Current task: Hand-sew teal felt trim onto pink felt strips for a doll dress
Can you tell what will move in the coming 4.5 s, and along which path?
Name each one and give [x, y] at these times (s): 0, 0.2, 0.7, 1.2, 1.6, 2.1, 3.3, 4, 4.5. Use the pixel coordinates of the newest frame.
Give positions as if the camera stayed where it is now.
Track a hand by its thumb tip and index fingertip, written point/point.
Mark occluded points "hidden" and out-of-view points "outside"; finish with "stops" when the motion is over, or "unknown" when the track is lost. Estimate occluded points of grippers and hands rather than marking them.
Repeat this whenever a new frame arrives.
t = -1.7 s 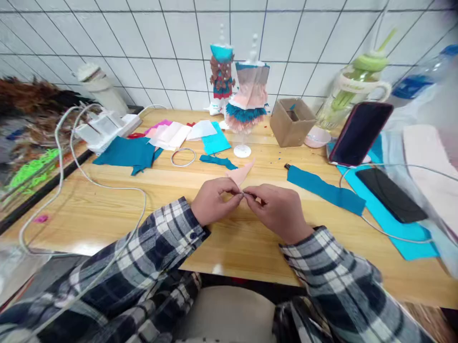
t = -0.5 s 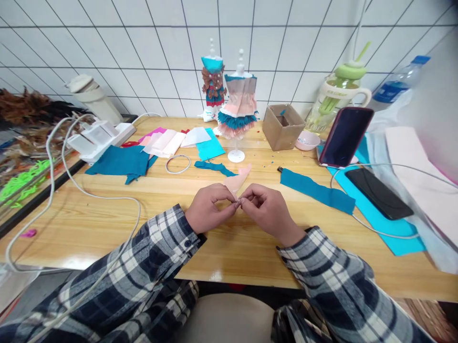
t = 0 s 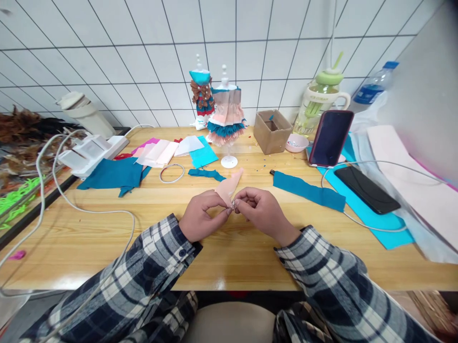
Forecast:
pale pink felt strip: [228, 188] [230, 190] [217, 173] [208, 174] [208, 178] [210, 180] [236, 175] [245, 186] [260, 207]
short white tape backing strip: [233, 205] [240, 196] [250, 187] [267, 155] [269, 116] hidden hidden hidden hidden
long white tape backing strip: hidden hidden hidden hidden hidden hidden [226, 167] [238, 173] [264, 201]
left hand: [231, 210]/[235, 210] [230, 212]/[229, 213] [191, 183]/[192, 187] [190, 188]/[192, 187] [190, 186]/[197, 180] [192, 183]/[213, 175] [235, 190]/[239, 187] [223, 188]/[222, 194] [237, 213]/[240, 185]
right hand: [236, 203]/[235, 206] [244, 194]/[244, 196] [254, 184]/[254, 188] [272, 150]/[274, 155] [275, 120]/[276, 121] [245, 183]/[248, 163] [239, 189]/[242, 177] [248, 183]/[245, 174] [265, 211]/[246, 192]

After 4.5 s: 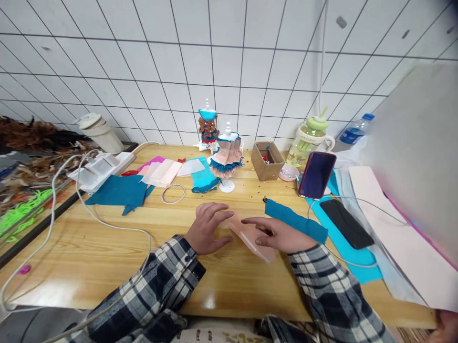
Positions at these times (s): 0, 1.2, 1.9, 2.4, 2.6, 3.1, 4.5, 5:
pale pink felt strip: [252, 238] [241, 231] [243, 228] [240, 225] [242, 225] [243, 223] [231, 227] [231, 227]
teal felt strip: [297, 221] [297, 221] [285, 210] [229, 259] [227, 254] [229, 253] [235, 250] [233, 250]
long white tape backing strip: [254, 247] [250, 238] [252, 232] [252, 232] [252, 232] [252, 232] hidden hidden
left hand: [232, 241]/[236, 215] [220, 230]/[222, 219] [218, 223]/[220, 220] [216, 236]/[217, 230] [216, 236]/[217, 231] [215, 232]/[218, 231] [218, 237]/[218, 229] [221, 235]/[222, 229]
right hand: [256, 243]/[242, 222] [256, 232]/[251, 217] [287, 206]/[290, 209] [227, 248]/[219, 244] [224, 241]/[219, 235] [228, 239]/[226, 239] [239, 236]/[242, 233] [237, 237]/[241, 233]

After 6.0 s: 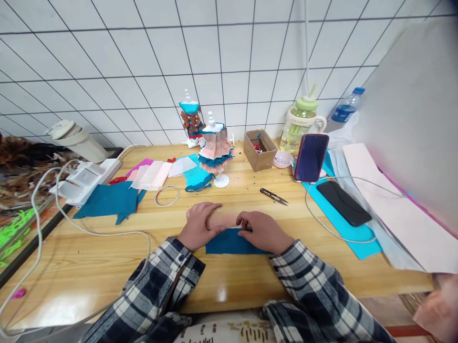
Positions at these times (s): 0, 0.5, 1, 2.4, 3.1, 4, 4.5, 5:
pale pink felt strip: [226, 220] [223, 219] [219, 215] [214, 207] [215, 212] [214, 213] [213, 214] [210, 211]
teal felt strip: [235, 243] [234, 247] [225, 235] [228, 237] [231, 238] [234, 241] [236, 241] [223, 240]
long white tape backing strip: [235, 227] hidden hidden [223, 208] [224, 210] [224, 215] [222, 215] [220, 214]
left hand: [225, 227]/[221, 207] [227, 238]/[222, 205] [224, 234]/[221, 234] [224, 217]/[226, 216] [225, 218]/[226, 216] [222, 217]/[224, 220] [225, 217]/[224, 222] [220, 214]/[218, 220]
right hand: [242, 232]/[239, 226] [236, 226]/[237, 224] [225, 213]/[217, 203] [228, 212]/[227, 212] [229, 215]/[227, 216] [228, 217]/[226, 218] [228, 215]/[226, 216] [225, 217]/[220, 215]

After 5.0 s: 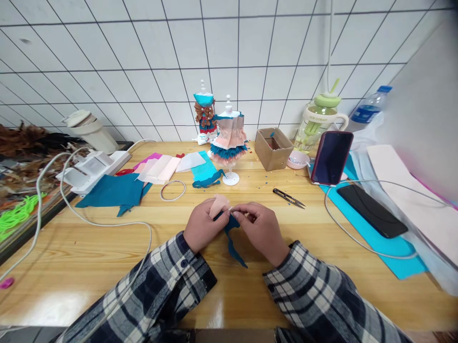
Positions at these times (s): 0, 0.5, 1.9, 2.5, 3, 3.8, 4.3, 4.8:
teal felt strip: [233, 240] [223, 241] [221, 241] [223, 241] [223, 238] [230, 238] [231, 247] [212, 252]
long white tape backing strip: [230, 210] [231, 209] hidden hidden [233, 208] [237, 203] [242, 206] [253, 197]
left hand: [230, 210]/[228, 217] [230, 210]/[230, 217] [230, 211]/[228, 219] [233, 215]/[232, 221] [230, 212]/[230, 217] [236, 213]/[241, 206] [234, 225]/[236, 208] [217, 225]/[226, 210]
right hand: [235, 214]/[230, 211] [236, 214]/[232, 211] [237, 213]/[233, 213] [237, 214]/[235, 214] [238, 212]/[235, 210] [239, 211]/[236, 207] [247, 206]/[247, 208] [262, 190]/[262, 194]

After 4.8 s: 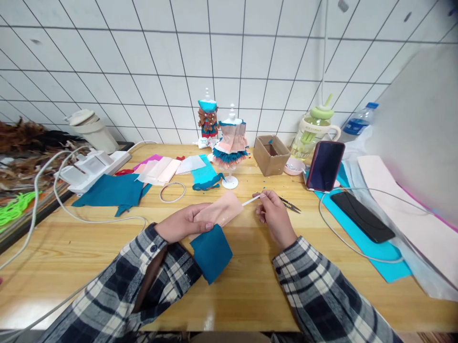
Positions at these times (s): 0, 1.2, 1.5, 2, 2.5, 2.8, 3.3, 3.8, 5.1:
pale pink felt strip: [222, 211] [216, 225] [210, 206] [226, 225] [232, 223] [223, 223] [218, 222] [222, 219] [238, 220]
teal felt strip: [212, 252] [210, 272] [187, 261] [192, 257] [189, 258] [206, 250] [208, 257] [231, 232] [237, 242]
long white tape backing strip: [251, 200] [286, 161] hidden hidden hidden hidden hidden hidden hidden
left hand: [217, 226]/[225, 212] [216, 246]/[233, 222] [204, 233]/[225, 209] [211, 233]/[220, 216] [211, 231]/[218, 209] [212, 231]/[217, 209] [215, 231]/[218, 209] [215, 233]/[218, 210] [222, 237]/[226, 229]
right hand: [260, 194]/[260, 198] [289, 159]/[284, 150] [262, 203]/[256, 191] [244, 212]/[240, 202] [206, 271]/[195, 249] [239, 242]/[234, 218] [230, 254]/[214, 244] [253, 217]/[247, 204] [253, 230]/[242, 237]

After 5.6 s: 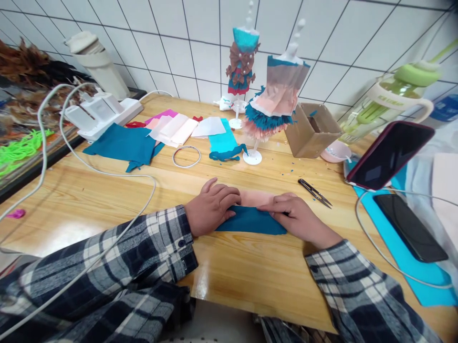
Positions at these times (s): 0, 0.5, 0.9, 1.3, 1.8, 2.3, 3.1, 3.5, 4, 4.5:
pale pink felt strip: [255, 198] [255, 196] [254, 195] [253, 195] [251, 183] [253, 176] [253, 190] [255, 221] [249, 206] [248, 209]
teal felt strip: [250, 221] [251, 219] [251, 217] [251, 216] [247, 205] [244, 196] [256, 219] [278, 231] [270, 221] [268, 226]
left hand: [234, 211]/[240, 204] [235, 213]/[241, 200] [235, 214]/[243, 200] [234, 214]/[247, 204] [232, 204]/[244, 191] [232, 198]/[236, 164] [259, 209]/[260, 199] [263, 204]/[271, 196] [262, 190]/[264, 189] [266, 200]/[256, 195]
right hand: [269, 211]/[256, 212] [273, 209]/[257, 209] [273, 206]/[257, 206] [272, 207]/[256, 205] [268, 208]/[266, 198] [270, 206]/[265, 199] [294, 203]/[283, 193] [291, 211]/[278, 207] [274, 216]/[265, 213] [271, 217]/[267, 208]

